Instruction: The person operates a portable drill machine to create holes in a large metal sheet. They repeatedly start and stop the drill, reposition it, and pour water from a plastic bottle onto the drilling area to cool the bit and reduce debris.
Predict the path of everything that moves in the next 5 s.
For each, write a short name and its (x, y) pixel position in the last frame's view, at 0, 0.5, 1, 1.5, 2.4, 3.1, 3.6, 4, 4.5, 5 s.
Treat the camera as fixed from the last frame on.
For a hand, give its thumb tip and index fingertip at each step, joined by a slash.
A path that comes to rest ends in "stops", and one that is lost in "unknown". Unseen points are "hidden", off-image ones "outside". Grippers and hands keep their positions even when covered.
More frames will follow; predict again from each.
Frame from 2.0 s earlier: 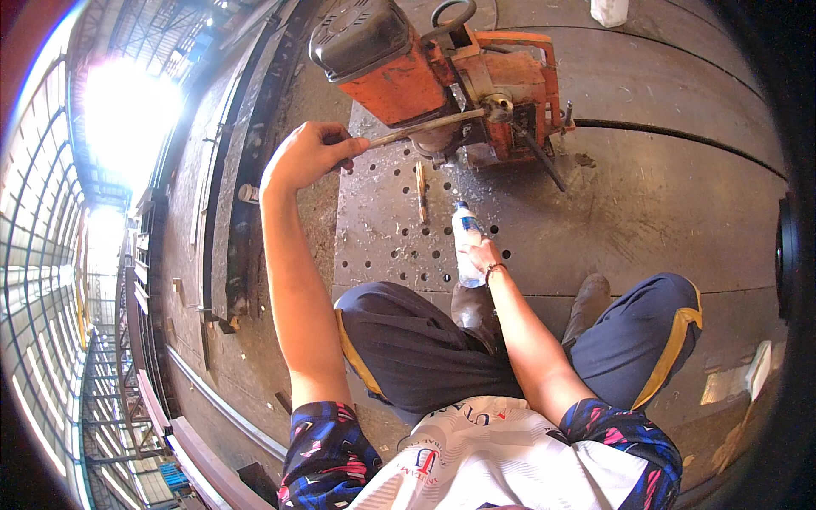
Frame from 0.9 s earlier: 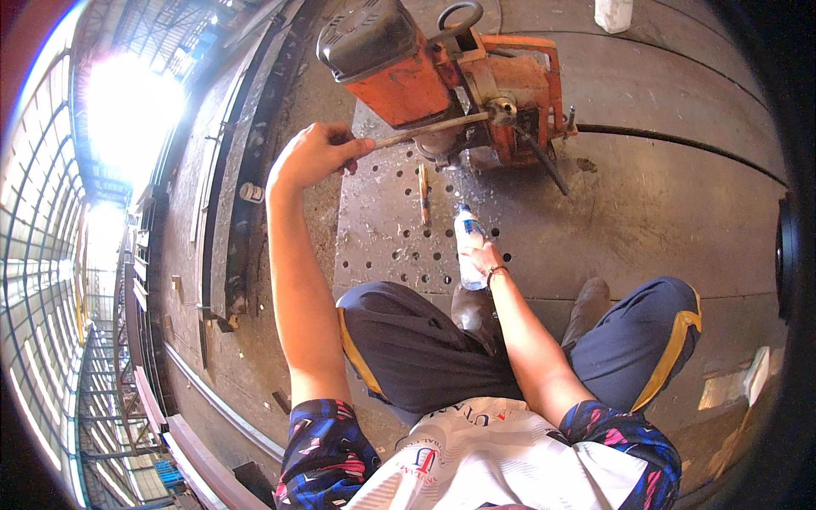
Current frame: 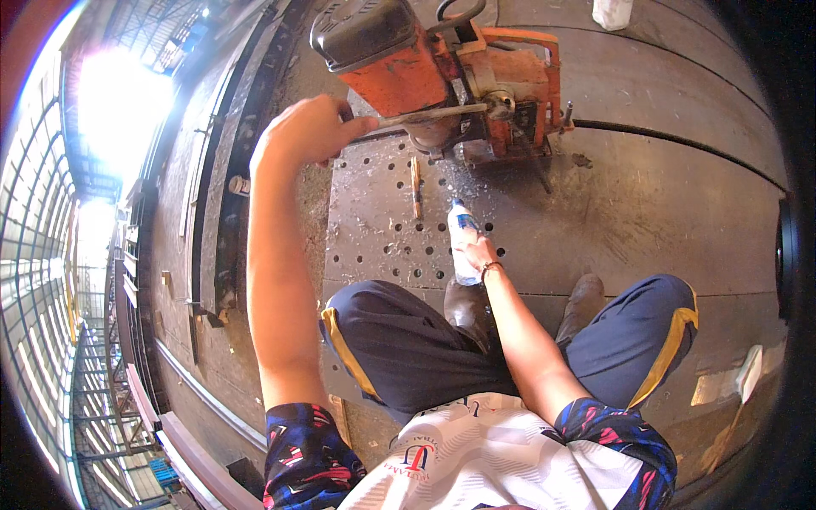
drill feed lever with black grip: (398, 120) (391, 131) (394, 130) (394, 131) (393, 131) (392, 132) (393, 132) (394, 132) (395, 131) (387, 139)
left hand: (377, 123)/(343, 131) (369, 136)/(356, 155) (369, 136)/(351, 135) (369, 133)/(352, 131) (365, 130)/(350, 129) (365, 131)/(351, 130) (365, 132)/(350, 131) (365, 132)/(350, 132) (369, 132)/(348, 148) (372, 137)/(349, 152)

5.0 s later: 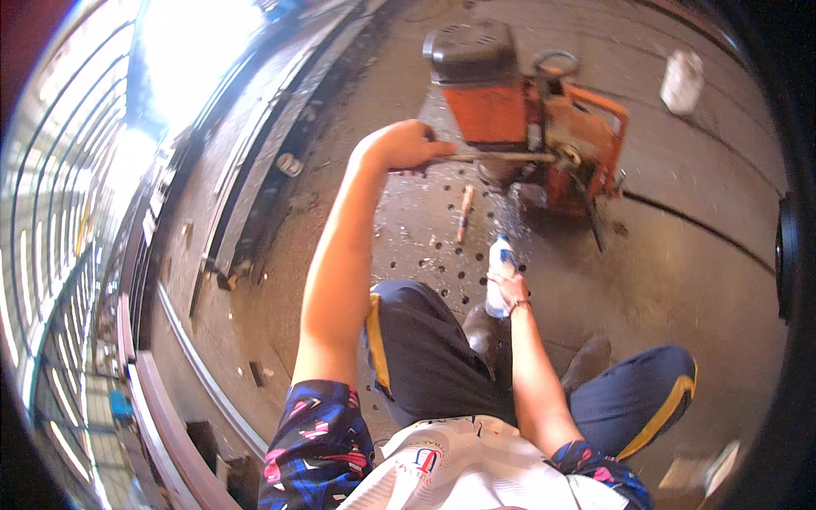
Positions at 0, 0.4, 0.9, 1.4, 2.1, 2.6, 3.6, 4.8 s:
left hand: (456, 152)/(428, 159) (464, 150)/(435, 161) (466, 147)/(436, 155) (462, 149)/(430, 161) (459, 150)/(427, 163) (462, 149)/(447, 128) (513, 349)/(522, 316) (462, 107)/(439, 86)
right hand: (489, 275)/(496, 269) (502, 275)/(507, 271) (506, 273)/(509, 271) (499, 277)/(508, 273) (497, 278)/(506, 273) (497, 273)/(506, 270) (491, 303)/(499, 304) (490, 280)/(501, 276)

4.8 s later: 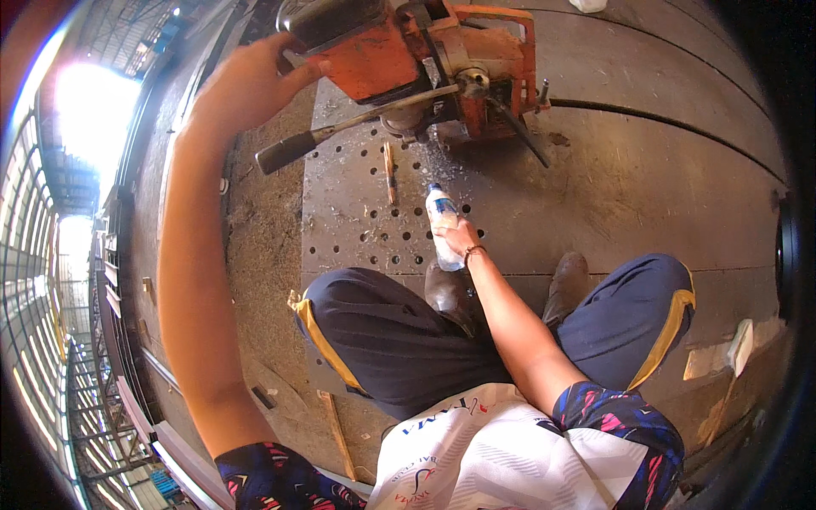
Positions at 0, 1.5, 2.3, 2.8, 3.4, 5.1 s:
left hand: (327, 71)/(300, 59) (344, 112)/(325, 115) (344, 114)/(325, 116) (342, 115)/(323, 119) stops

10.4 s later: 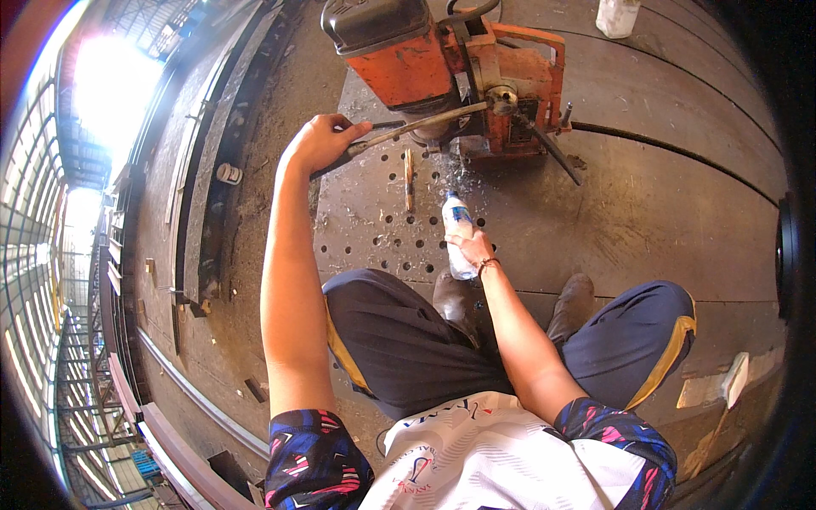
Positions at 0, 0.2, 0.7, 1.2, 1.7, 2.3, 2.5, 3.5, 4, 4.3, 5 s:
drill feed lever with black grip: (396, 131) (401, 128) (398, 130) (398, 131) (400, 131) (400, 131) (399, 132) (399, 132) (400, 133) (398, 133) (420, 137)
left hand: (372, 126)/(349, 133) (374, 125)/(350, 132) (373, 127)/(349, 132) (372, 128)/(349, 135) (373, 128)/(350, 135) (373, 129)/(349, 137) (374, 129)/(350, 137) (356, 126)/(350, 127) (358, 124)/(346, 132) (355, 124)/(346, 127) (536, 365)/(431, 150)

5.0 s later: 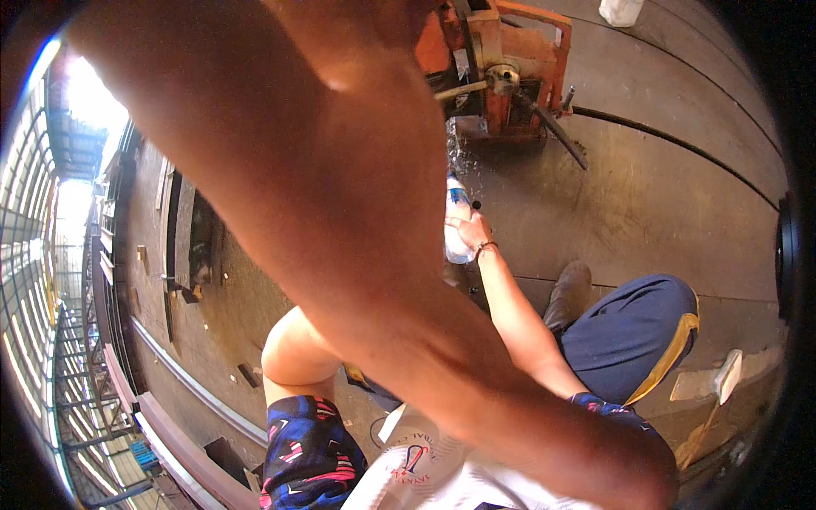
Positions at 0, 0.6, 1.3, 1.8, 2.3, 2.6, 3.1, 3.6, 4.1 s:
drill feed lever with black grip: (444, 94) (444, 94) (444, 94) (395, 111) stops
left hand: (561, 380)/(495, 95) (561, 413)/(404, 17) (437, 60)/outside (345, 95)/(327, 113) (344, 97)/(333, 110) (344, 98)/(333, 113) stops

